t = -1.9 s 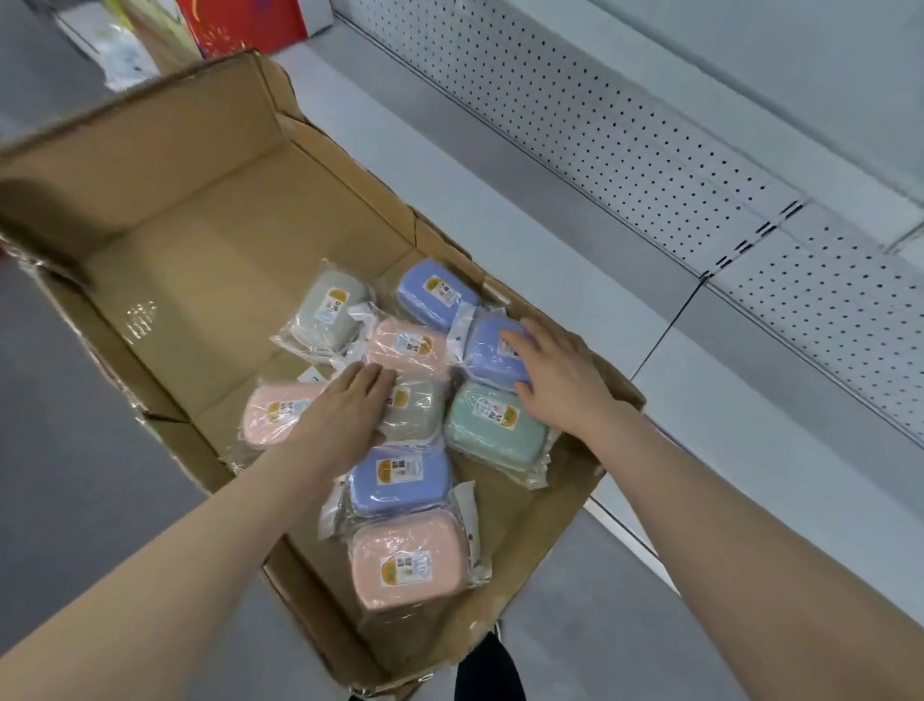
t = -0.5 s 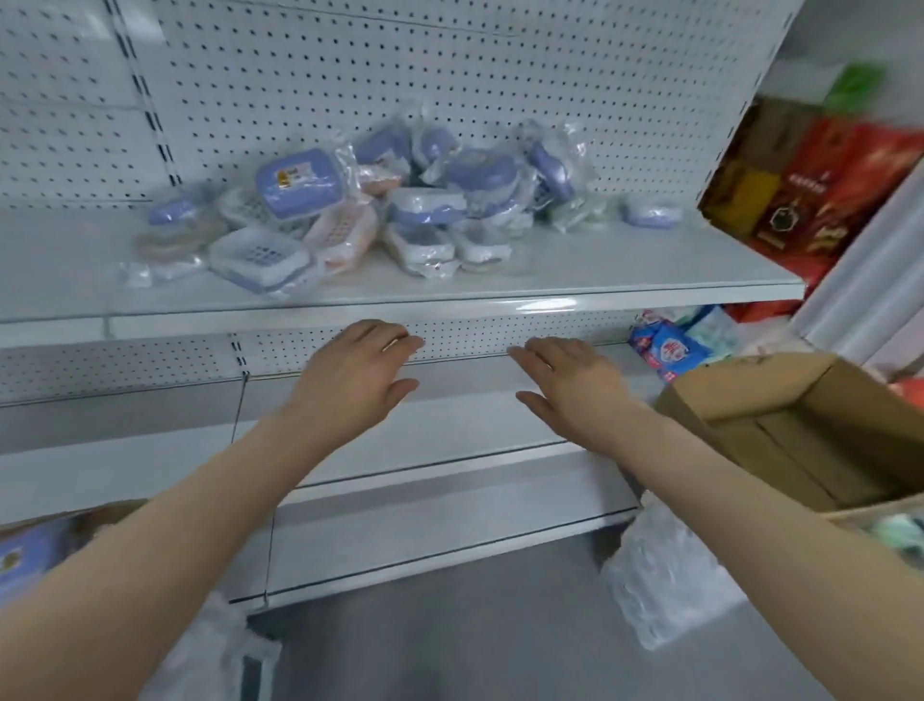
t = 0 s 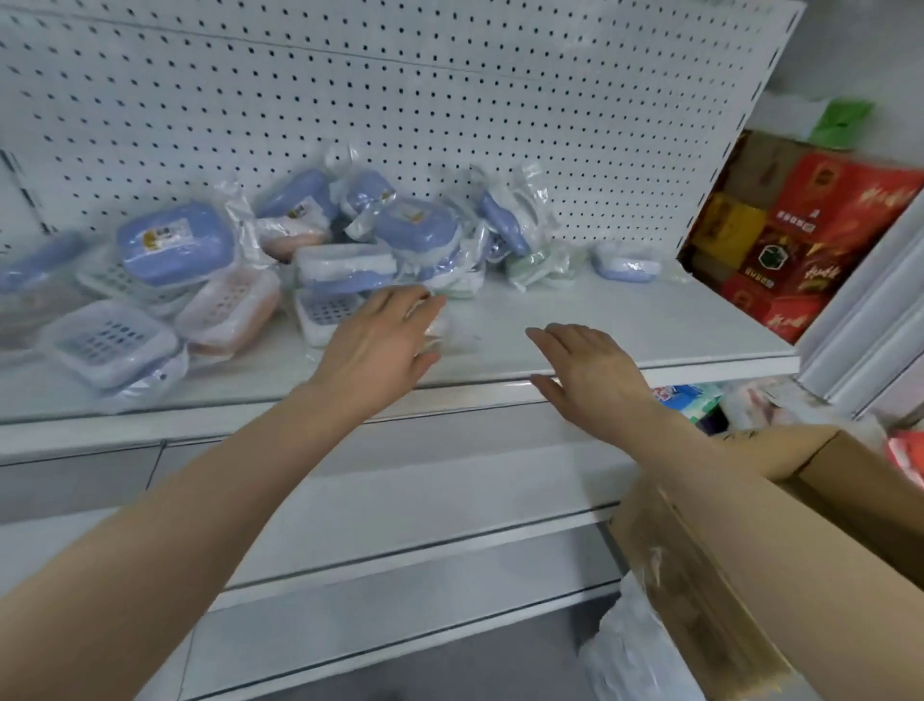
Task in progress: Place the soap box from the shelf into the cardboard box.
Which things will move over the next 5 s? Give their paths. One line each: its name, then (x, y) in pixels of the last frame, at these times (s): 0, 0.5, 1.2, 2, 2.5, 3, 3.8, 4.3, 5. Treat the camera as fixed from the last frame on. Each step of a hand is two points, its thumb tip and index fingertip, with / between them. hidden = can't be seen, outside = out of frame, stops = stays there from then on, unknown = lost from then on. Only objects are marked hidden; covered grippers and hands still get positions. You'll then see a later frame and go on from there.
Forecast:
blue wrapped soap box: (416, 227) (439, 227) (511, 249) (513, 287) (539, 315) (445, 441) outside outside outside
blue wrapped soap box: (502, 220) (498, 210) (576, 254) (591, 292) (610, 299) (545, 381) outside outside outside
left hand: (427, 359)/(431, 303) (456, 244)/(446, 209) (515, 272)/(512, 258) (498, 331)/(490, 274) (533, 345)/(502, 298) (439, 478)/(389, 411) outside outside outside
right hand: (542, 377)/(544, 332) (517, 266)/(520, 211) (588, 241)/(582, 226) (571, 311)/(584, 279) (587, 320)/(605, 290) (517, 402)/(541, 346) outside outside outside

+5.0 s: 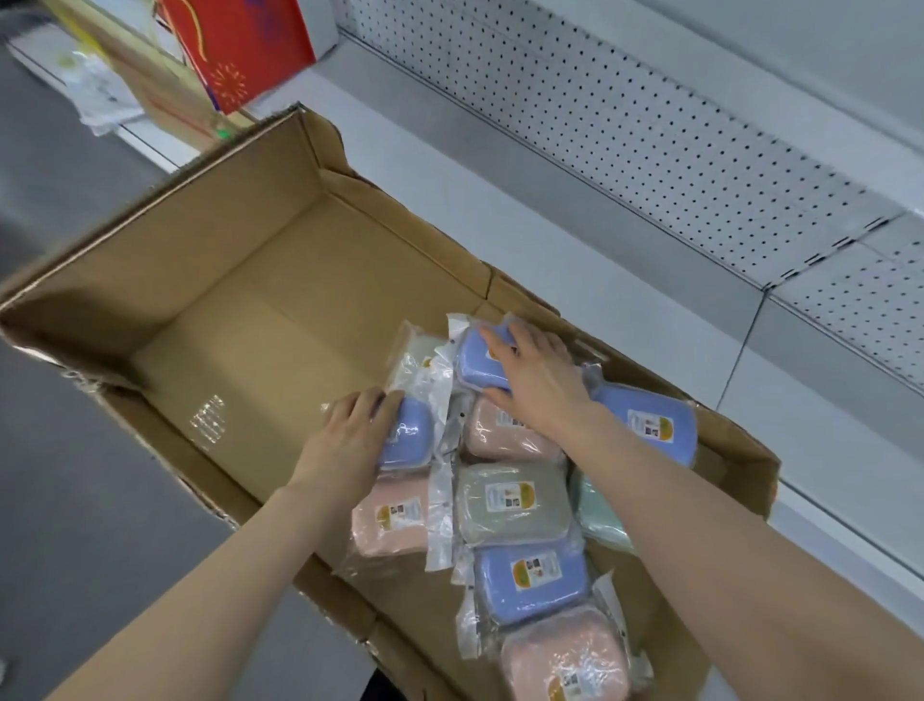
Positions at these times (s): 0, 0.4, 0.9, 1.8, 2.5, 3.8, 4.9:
blue wrapped soap box: (404, 431) (373, 439) stops
blue wrapped soap box: (488, 357) (504, 362) (515, 357) stops
left hand: (364, 476)/(390, 400) (412, 444)/(418, 382) (682, 548)/(707, 487) outside outside outside unknown
right hand: (486, 386)/(489, 323) (532, 409)/(537, 354) (892, 623)/(913, 544) outside outside outside outside

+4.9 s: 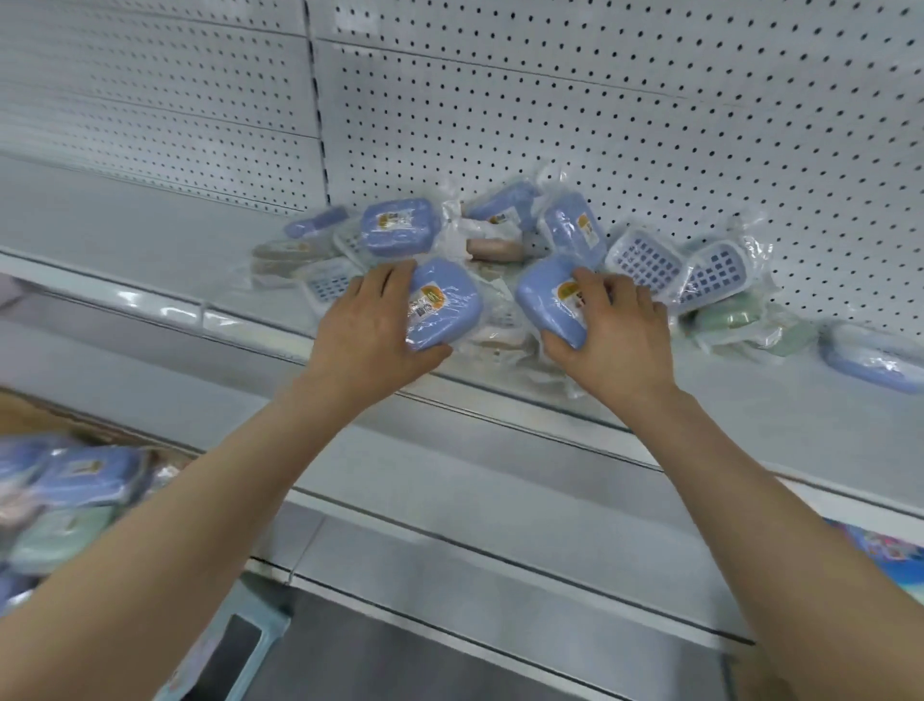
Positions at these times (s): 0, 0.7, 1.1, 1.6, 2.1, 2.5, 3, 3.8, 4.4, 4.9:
blue wrapped soap box: (439, 302) outside outside outside outside outside stops
blue wrapped soap box: (556, 298) (153, 463) (23, 477) outside outside stops
gray wrapped soap box: (498, 323) (498, 323) (498, 323) (498, 323) (498, 323) (498, 323) (498, 323) (498, 323) (494, 304) (510, 319)
gray wrapped soap box: (568, 335) (568, 335) (568, 335) (568, 335) (568, 335) (568, 335) (568, 335) (568, 335) (568, 335) (598, 319)
left hand: (444, 349)/(408, 264) outside outside outside outside outside outside (284, 504)/(311, 435) (511, 352)/(520, 314) (510, 333)/(535, 308)
right hand: (558, 332)/(585, 284) (141, 507)/(169, 449) outside/(45, 460) outside outside outside outside (422, 598)/(451, 534) (559, 368)/(592, 334) (611, 328)/(627, 308)

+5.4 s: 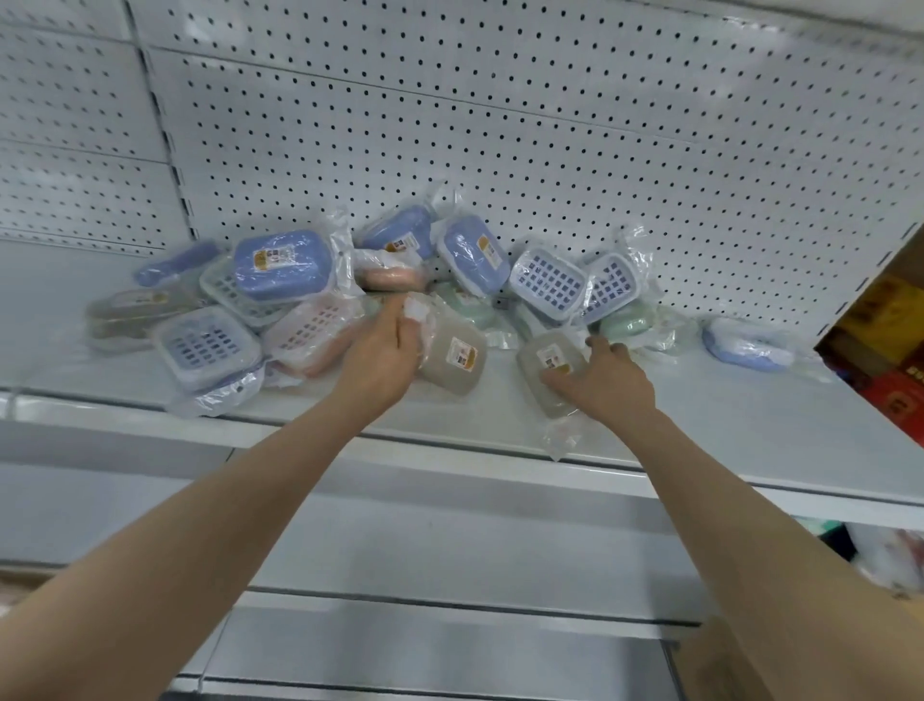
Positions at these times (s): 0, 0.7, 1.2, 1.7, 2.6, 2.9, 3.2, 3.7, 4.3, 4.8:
gray wrapped soap box: (449, 351) (433, 373) (398, 407) outside outside outside outside outside outside outside
gray wrapped soap box: (556, 369) (514, 371) (499, 387) (164, 533) outside outside outside outside outside outside
left hand: (412, 315)/(413, 304) (439, 378)/(392, 337) (402, 447)/(371, 378) outside outside outside outside outside outside outside
right hand: (547, 363)/(588, 349) (504, 390)/(528, 356) (490, 417)/(516, 363) (149, 596)/(193, 484) outside outside outside outside outside outside

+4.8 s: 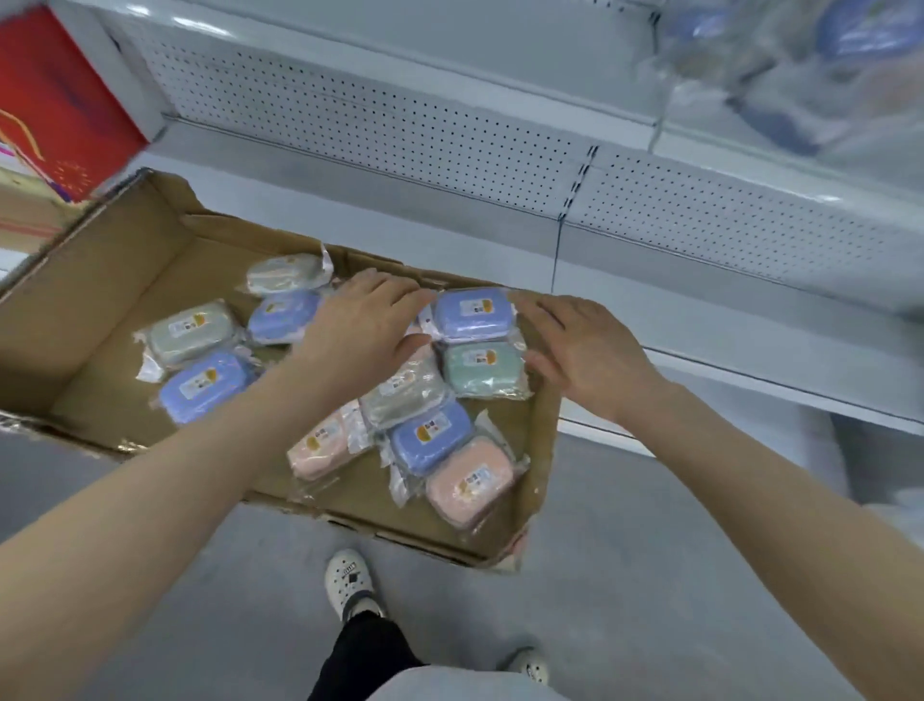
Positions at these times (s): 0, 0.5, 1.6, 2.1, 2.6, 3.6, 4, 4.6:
green wrapped soap box: outside outside outside outside outside outside outside (893, 409)
left hand: (417, 335)/(418, 293) (845, 425)/(861, 379) outside outside outside outside outside (816, 430)/(777, 371)
right hand: (529, 348)/(528, 306) outside outside outside outside outside outside (884, 405)/(877, 346)

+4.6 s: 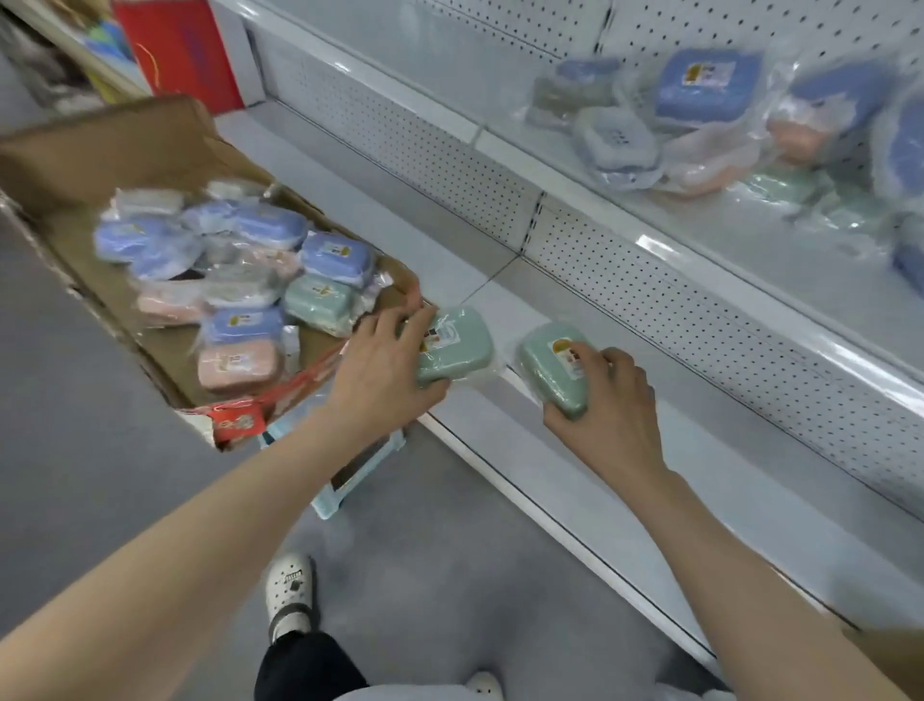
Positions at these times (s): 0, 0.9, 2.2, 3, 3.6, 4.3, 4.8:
green wrapped soap box: (452, 344) (235, 319) (240, 314) stops
green wrapped soap box: (556, 366) (290, 267) (304, 275) stops
blue wrapped soap box: (707, 84) (707, 84) (707, 84) (717, 86) (714, 95) (794, 95) (653, 262)
blue wrapped soap box: (902, 152) (902, 152) (902, 152) (902, 152) (904, 131) (923, 158) (796, 308)
left hand: (443, 380)/(428, 311) (208, 345)/(228, 298) (574, 318)/(603, 279) (708, 134)/(737, 71) (717, 123)/(740, 45) (788, 140)/(815, 35) (674, 301)/(653, 221)
right hand: (554, 410)/(574, 352) (300, 294)/(301, 256) (694, 400)/(726, 358) (892, 190)/outside (868, 157)/outside (893, 184)/outside (782, 332)/(838, 295)

